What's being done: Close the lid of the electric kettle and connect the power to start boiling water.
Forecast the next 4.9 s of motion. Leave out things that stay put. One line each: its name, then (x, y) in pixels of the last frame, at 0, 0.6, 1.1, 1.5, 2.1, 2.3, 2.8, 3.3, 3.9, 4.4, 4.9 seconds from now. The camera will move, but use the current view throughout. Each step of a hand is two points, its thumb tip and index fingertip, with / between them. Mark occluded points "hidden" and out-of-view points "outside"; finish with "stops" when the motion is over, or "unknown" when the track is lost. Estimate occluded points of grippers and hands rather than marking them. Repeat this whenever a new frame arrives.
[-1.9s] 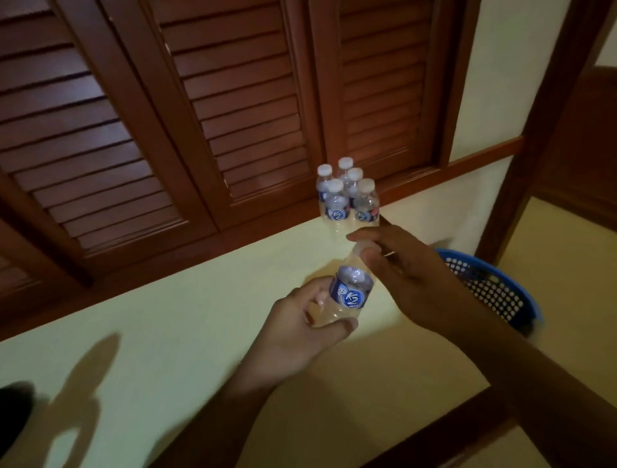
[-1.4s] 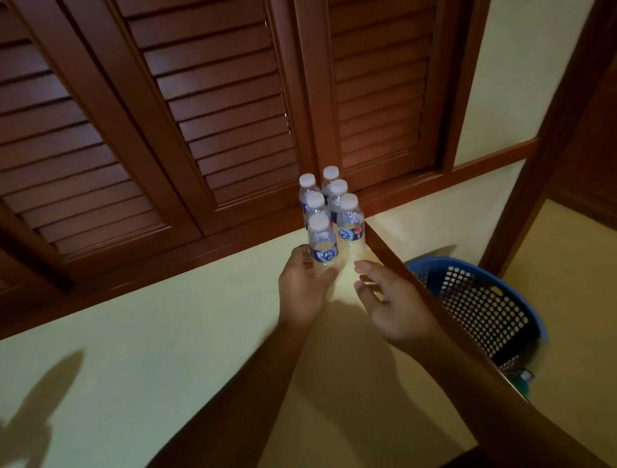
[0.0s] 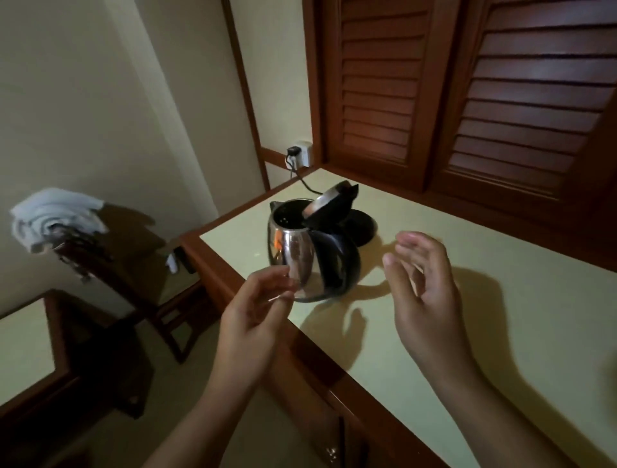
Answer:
stainless steel electric kettle with black lid and handle: (308, 253) (307, 253) (305, 255) (317, 260) (313, 259) (311, 258) (312, 259) (330, 266) (346, 219) (368, 202) (371, 202)
left hand: (288, 298)/(293, 274) (253, 206)/(253, 193) (241, 204)/(244, 194) (235, 208)/(239, 196) (233, 212)/(238, 200) (233, 212)/(237, 198) (241, 222)/(242, 200) (268, 276)/(280, 213) (300, 229)/(300, 175) (327, 201)/(332, 159) (326, 197)/(338, 161)
right hand: (388, 263)/(395, 237) (303, 203)/(336, 189) (268, 181)/(294, 173) (261, 207)/(281, 199) (235, 204)/(278, 201) (233, 202)/(277, 192) (236, 207)/(277, 193) (328, 259)/(320, 245) (342, 209)/(343, 207) (374, 202)/(368, 191) (372, 196)/(374, 189)

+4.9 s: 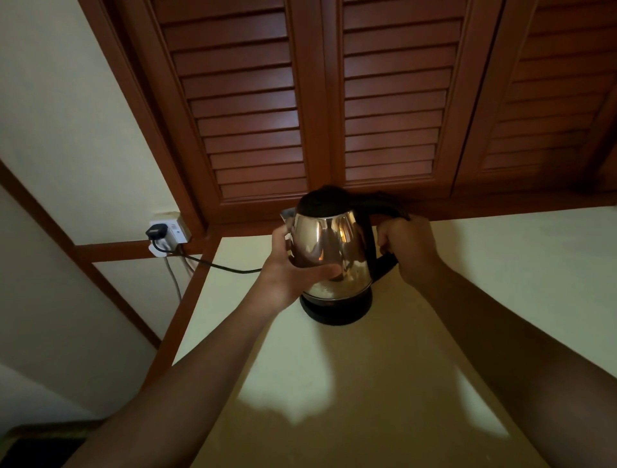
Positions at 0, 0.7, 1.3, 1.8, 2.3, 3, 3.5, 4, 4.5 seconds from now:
stainless steel electric kettle with black lid and handle: (330, 248) (330, 249) (330, 249) (330, 247) (331, 247) (329, 248) (332, 251) (337, 261) (335, 261)
left hand: (345, 274)/(304, 222) (340, 275)/(300, 223) (339, 277)/(301, 222) (333, 272)/(304, 227) (335, 273)/(304, 233) (332, 272)/(303, 234) (343, 282)/(306, 237) (351, 296)/(308, 248) (343, 299)/(307, 250)
right hand: (383, 244)/(381, 235) (383, 246)/(384, 240) (384, 245)/(382, 241) (381, 243)/(379, 239) (382, 243)/(380, 235) (380, 245)/(378, 239) (387, 244)/(384, 238) (389, 249)/(384, 244) (386, 242)/(392, 218)

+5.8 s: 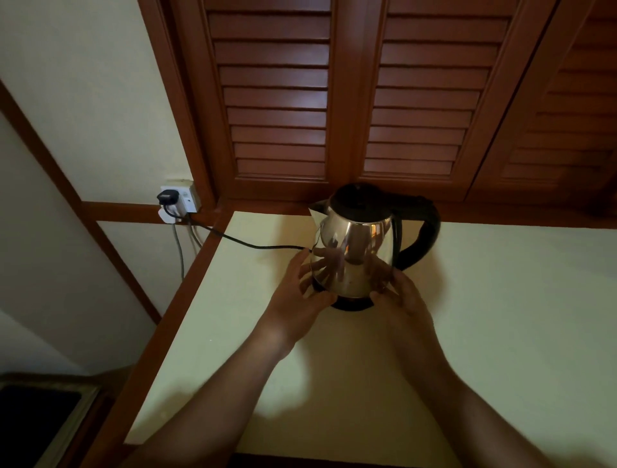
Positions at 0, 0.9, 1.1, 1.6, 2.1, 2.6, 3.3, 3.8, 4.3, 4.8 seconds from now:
stainless steel electric kettle with black lid and handle: (355, 246) (344, 243) stops
left hand: (334, 295)/(314, 247) (343, 272)/(318, 219) (349, 267)/(326, 221) (339, 265)/(323, 218) (345, 283)/(324, 229) (341, 284)/(327, 244) (342, 276)/(327, 246) (317, 283)/(324, 238) (308, 277)/(307, 238) (306, 285)/(319, 247)
right hand: (376, 292)/(384, 262) (367, 226)/(388, 212) (349, 229)/(386, 205) (340, 238)/(379, 200) (351, 246)/(395, 199) (370, 236)/(403, 189) (395, 220)/(413, 189) (392, 231)/(415, 184) (394, 239)/(414, 188) (389, 248)/(408, 192)

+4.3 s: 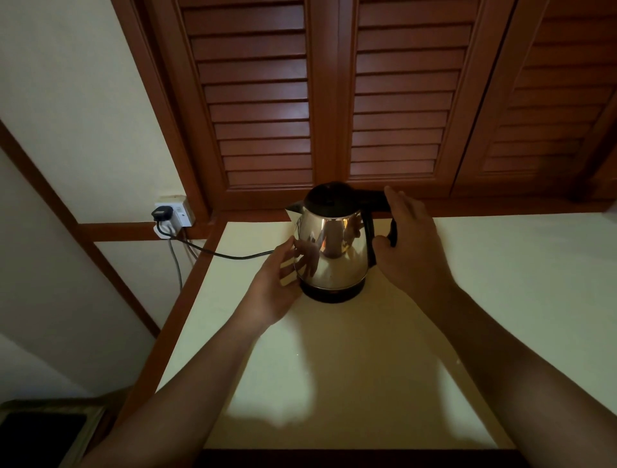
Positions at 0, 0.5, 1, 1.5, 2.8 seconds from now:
left hand: (300, 278)/(297, 242) (299, 287)/(308, 249) (302, 325)/(310, 280) (309, 312)/(305, 265) (304, 324)/(311, 283)
right hand: (378, 236)/(392, 187) (373, 245)/(386, 192) (351, 317)/(356, 283) (348, 308)/(356, 268) (345, 325)/(356, 286)

